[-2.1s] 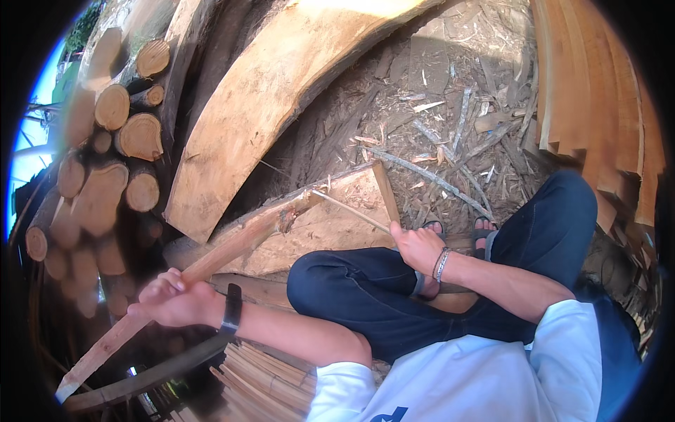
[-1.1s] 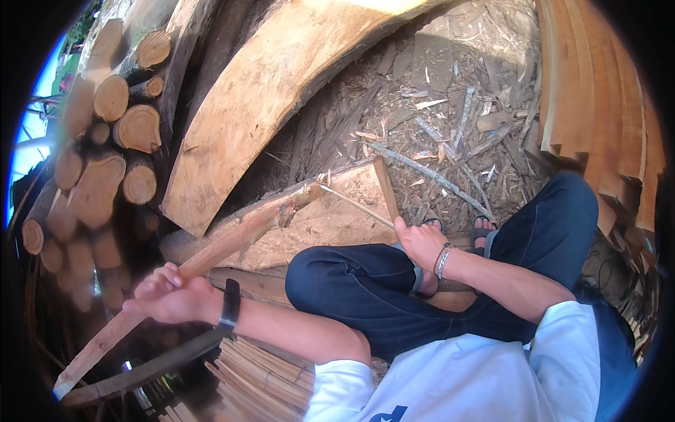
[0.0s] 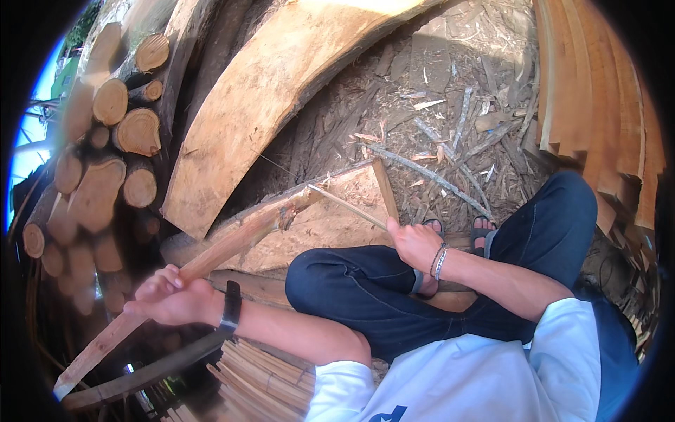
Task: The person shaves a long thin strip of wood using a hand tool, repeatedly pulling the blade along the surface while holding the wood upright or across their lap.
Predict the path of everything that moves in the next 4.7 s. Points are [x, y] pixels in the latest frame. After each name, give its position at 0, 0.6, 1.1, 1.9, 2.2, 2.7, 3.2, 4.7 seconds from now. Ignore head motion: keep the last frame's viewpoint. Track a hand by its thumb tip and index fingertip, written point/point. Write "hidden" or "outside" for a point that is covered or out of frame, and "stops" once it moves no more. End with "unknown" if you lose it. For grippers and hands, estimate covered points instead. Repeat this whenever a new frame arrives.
long wooden-handled knife: [361, 213] [370, 215] [381, 217] [361, 216] [379, 220] [379, 220] [373, 220] [383, 223]

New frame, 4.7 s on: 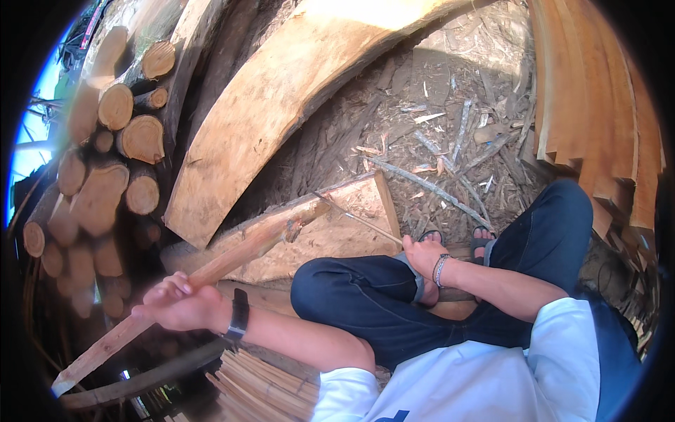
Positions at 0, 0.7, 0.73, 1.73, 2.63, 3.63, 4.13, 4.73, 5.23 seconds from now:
long wooden-handled knife: [385, 234] [380, 238] [380, 236] [380, 236] [363, 226] [371, 236] [381, 236] [378, 238] [384, 221]
right hand: [412, 252]/[411, 245] [402, 255]/[407, 248] [402, 255]/[406, 248] [410, 250]/[408, 245] [405, 251]/[404, 244] [408, 252]/[407, 248] [411, 252]/[411, 245] [411, 254]/[410, 248] [399, 245]/[405, 242]

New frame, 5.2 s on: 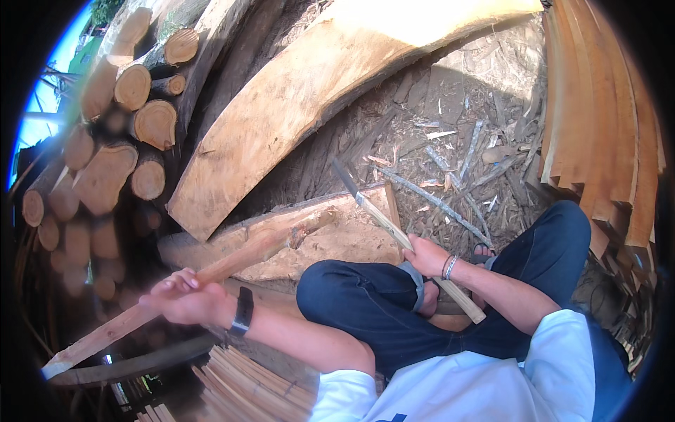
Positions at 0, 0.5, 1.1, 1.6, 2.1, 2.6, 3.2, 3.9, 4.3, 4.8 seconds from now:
long thin wood strip: [212, 272] [213, 273] [215, 262] stops
long wooden-handled knife: [392, 229] [371, 235] [390, 235] [390, 236] [372, 214] [367, 212] [399, 214] [392, 235] [386, 243] [384, 233]
right hand: [405, 253]/[411, 251] [414, 263]/[413, 256] [415, 256]/[416, 250] [416, 256]/[415, 248] [405, 252]/[411, 242] [410, 253]/[409, 241] [405, 240]/[410, 246] [415, 255]/[422, 251] [405, 257]/[409, 260] [408, 256]/[416, 251]

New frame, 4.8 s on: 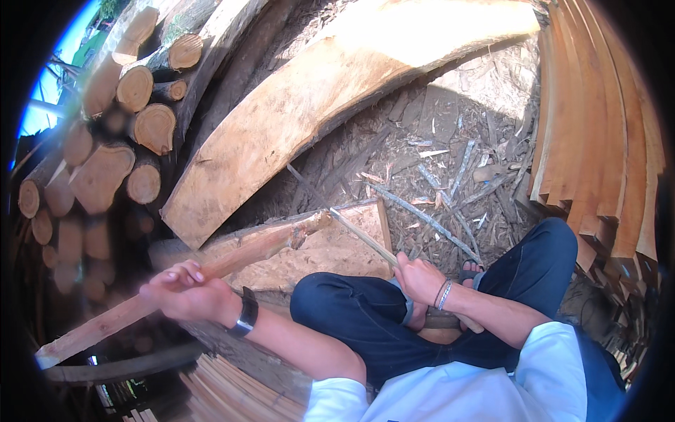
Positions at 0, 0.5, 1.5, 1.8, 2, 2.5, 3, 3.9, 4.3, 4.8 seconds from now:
long thin wood strip: [216, 267] [218, 266] [216, 265] [213, 271] [218, 262] [213, 270] [213, 264] [210, 267] [199, 271] [159, 294]
long wooden-handled knife: [377, 248] [385, 258] [386, 262] [371, 239] [390, 258] [387, 261] [393, 262] [393, 261] [393, 257] [388, 258]
right hand: [399, 271]/[407, 266] [410, 278]/[411, 273] [400, 278]/[409, 275] [394, 269]/[399, 264] [409, 275]/[411, 268] [396, 270]/[396, 280] [407, 278]/[414, 272] [406, 278]/[411, 273] [400, 270]/[408, 265] [399, 272]/[407, 269]

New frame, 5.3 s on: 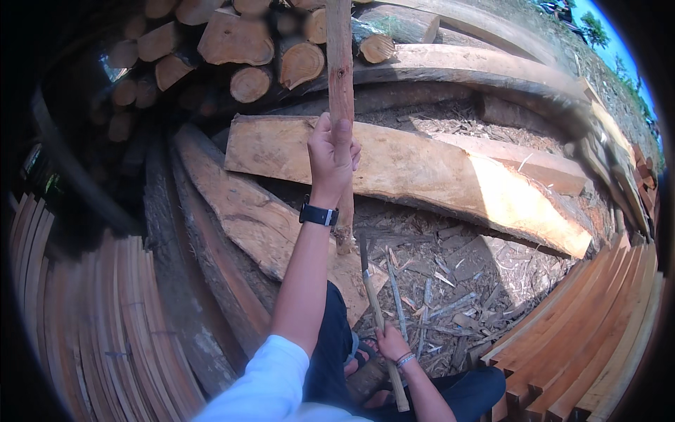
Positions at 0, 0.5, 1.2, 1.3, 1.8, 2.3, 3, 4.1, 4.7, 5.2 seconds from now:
long thin wood strip: [342, 121] [333, 112] [338, 114] [338, 115] [303, 128] [286, 131] [284, 152] [279, 146] [279, 142] hidden
long wooden-handled knife: [378, 311] [376, 305] [371, 314] [372, 308] [376, 323] [404, 316] [387, 305] [379, 299] [375, 288] hidden
left hand: [343, 122]/[350, 129] [337, 116]/[334, 133] [341, 120]/[340, 137] [340, 122]/[338, 139] [308, 132]/[312, 143] [291, 136]/[300, 149] [276, 146]/[289, 154] [280, 147]/[294, 158] [279, 143]/[290, 153] unknown
right hand: [378, 326]/[381, 329] [376, 328]/[383, 327] [373, 334]/[379, 330] [375, 332]/[381, 329] [385, 362]/[385, 356] [413, 335]/[412, 328] [393, 323]/[397, 322] [382, 321]/[383, 329] [378, 324]/[385, 323] [358, 326]/[363, 322]

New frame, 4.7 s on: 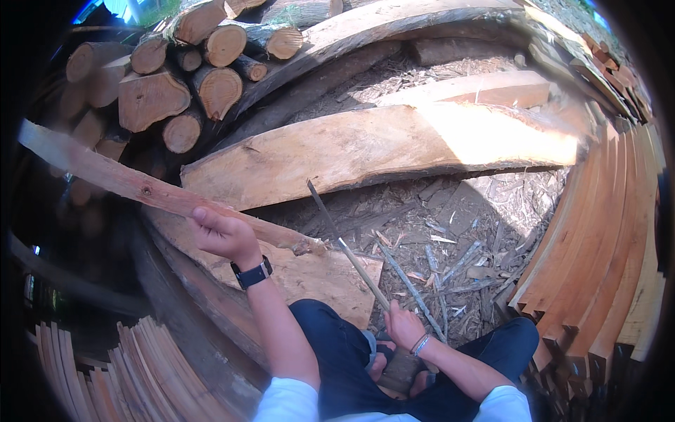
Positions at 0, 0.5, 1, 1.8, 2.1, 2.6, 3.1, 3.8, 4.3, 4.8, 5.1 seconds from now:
long thin wood strip: [195, 207] hidden hidden hidden hidden hidden hidden [272, 169] [230, 186] [224, 193] [235, 194]
long wooden-handled knife: [370, 284] hidden hidden hidden hidden hidden hidden [416, 275] [392, 296] [384, 313] [385, 316]
right hand: [388, 318]/[395, 314] [374, 322]/[376, 316] [403, 306]/[405, 303] [463, 299]/[465, 298] [464, 297]/[466, 296] [451, 300]/[453, 299] [430, 295]/[433, 296] [420, 297]/[422, 294] [404, 322]/[411, 319] [395, 333]/[402, 328] [395, 337]/[400, 329]

